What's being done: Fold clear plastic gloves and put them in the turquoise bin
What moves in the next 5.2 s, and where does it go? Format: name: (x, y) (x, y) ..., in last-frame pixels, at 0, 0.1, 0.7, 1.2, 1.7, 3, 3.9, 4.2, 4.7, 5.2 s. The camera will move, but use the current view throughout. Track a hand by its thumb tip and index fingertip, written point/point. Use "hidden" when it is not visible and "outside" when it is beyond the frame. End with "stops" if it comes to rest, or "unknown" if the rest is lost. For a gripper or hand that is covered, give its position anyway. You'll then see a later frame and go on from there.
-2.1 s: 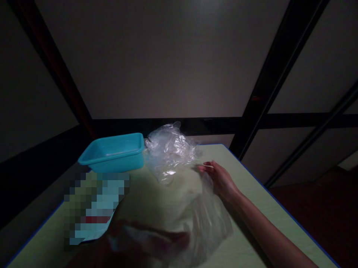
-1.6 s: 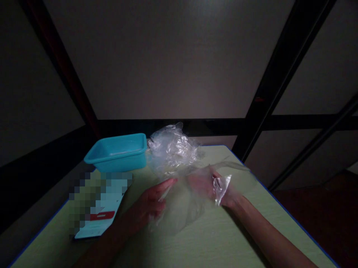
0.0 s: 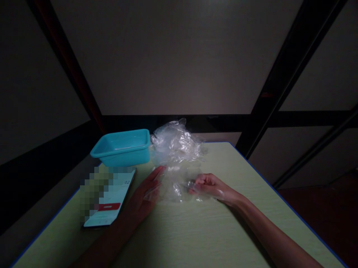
clear plastic glove: (182, 188) (183, 188) (175, 185) (178, 184) (193, 199) (207, 228) (212, 225) (209, 223) (197, 217) (195, 216)
left hand: (159, 182)/(161, 168) (159, 182)/(162, 169) (158, 181)/(158, 163) (161, 184)/(162, 166) (165, 198)/(174, 175) (184, 234)/(191, 200) (190, 245)/(196, 205) (186, 224)/(188, 196) (175, 170)/(177, 167) (169, 187)/(177, 168)
right hand: (194, 186)/(196, 192) (196, 183)/(198, 187) (195, 205)/(186, 185) (195, 183)/(202, 191) (256, 194)/(241, 190) (189, 202)/(187, 173) (217, 177)/(211, 162) (214, 176)/(205, 169) (211, 179)/(205, 183) (198, 200)/(192, 194)

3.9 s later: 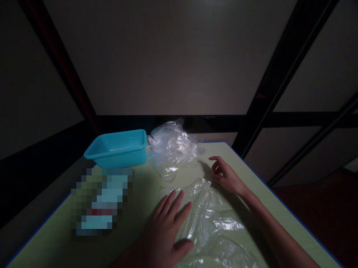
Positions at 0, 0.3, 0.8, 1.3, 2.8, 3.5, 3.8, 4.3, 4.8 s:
clear plastic glove: (210, 225) (207, 224) (194, 217) (193, 217) (197, 221) (198, 219) (196, 215) (192, 213) (182, 196)
left hand: (188, 246)/(194, 206) (184, 225)/(185, 196) (173, 171)/(174, 167) (167, 187)/(174, 169) (178, 214)/(180, 190) (172, 212)/(175, 192) (162, 199)/(165, 188) (160, 204)/(156, 206) (155, 176)/(156, 178)
right hand: (214, 177)/(208, 162) (211, 176)/(203, 169) (208, 180)/(203, 183) (196, 200)/(190, 194) (186, 192)/(183, 176) (193, 185)/(194, 170) (199, 177)/(197, 168) (202, 195)/(205, 194) (204, 163)/(202, 167)

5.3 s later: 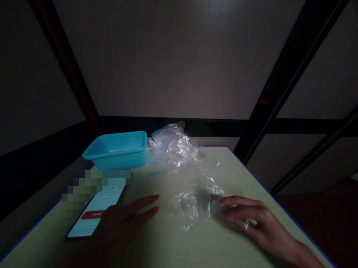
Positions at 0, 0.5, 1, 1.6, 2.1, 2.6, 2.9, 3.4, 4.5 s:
clear plastic glove: (187, 197) (191, 211) (192, 214) (194, 216) (194, 217) (197, 230) (193, 229) (193, 231) (192, 229)
left hand: (141, 216)/(159, 210) (132, 233)/(156, 231) (171, 230)/(184, 233) (170, 259)/(190, 249) (170, 263)/(190, 249) (180, 262)/(195, 240) (171, 223)/(180, 201) (174, 232)/(182, 203) (176, 232)/(181, 202)
right hand: (228, 218)/(220, 224) (252, 239)/(236, 240) (214, 248)/(210, 250) (191, 205)/(183, 199) (196, 228)/(198, 222) (201, 192)/(200, 195) (184, 183)/(187, 171) (188, 175)/(186, 174) (184, 176)/(183, 170)

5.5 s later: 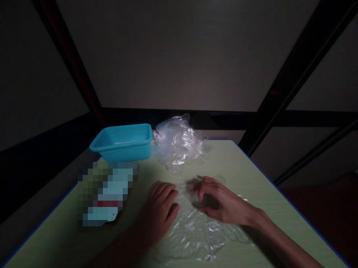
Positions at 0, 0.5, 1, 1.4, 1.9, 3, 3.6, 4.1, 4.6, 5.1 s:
clear plastic glove: (197, 221) (195, 221) (196, 220) (198, 219) (204, 222) (206, 231) (202, 230) (202, 227) stops
left hand: (175, 203)/(181, 198) (175, 204)/(182, 188) (172, 201)/(178, 186) (173, 205)/(182, 206) (186, 239)/(198, 241) (170, 198)/(177, 185) (179, 172)/(182, 166) (175, 174)/(179, 161) (156, 213)/(173, 200) (156, 224)/(174, 208)
right hand: (202, 207)/(199, 203) (194, 216)/(188, 191) (203, 200)/(196, 187) (215, 184)/(208, 187) (207, 186)/(198, 178) (197, 210)/(183, 197) (190, 216)/(176, 201) (200, 203)/(185, 194) (203, 208)/(187, 209) (199, 219)/(187, 224)

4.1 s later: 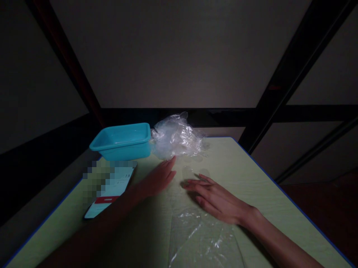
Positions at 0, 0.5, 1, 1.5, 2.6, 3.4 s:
left hand: (173, 172)/(177, 158) (154, 209)/(170, 197) (154, 220)/(171, 204) (154, 219)/(170, 198) (154, 219)/(170, 200) (153, 216)/(170, 200)
right hand: (196, 199)/(183, 191) (199, 204)/(184, 204) (196, 214)/(184, 219) (197, 210)/(188, 218) (208, 203)/(208, 211) (212, 205)/(207, 211)

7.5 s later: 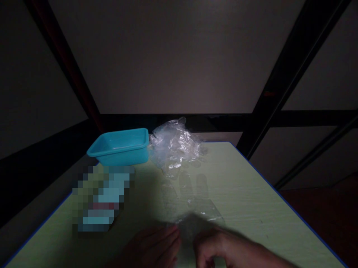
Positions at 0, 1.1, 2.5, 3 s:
clear plastic glove: (191, 212) (189, 219) (187, 219) (190, 214)
left hand: (175, 255)/(182, 243) (161, 245)/(176, 235) (161, 249)/(176, 236) unknown

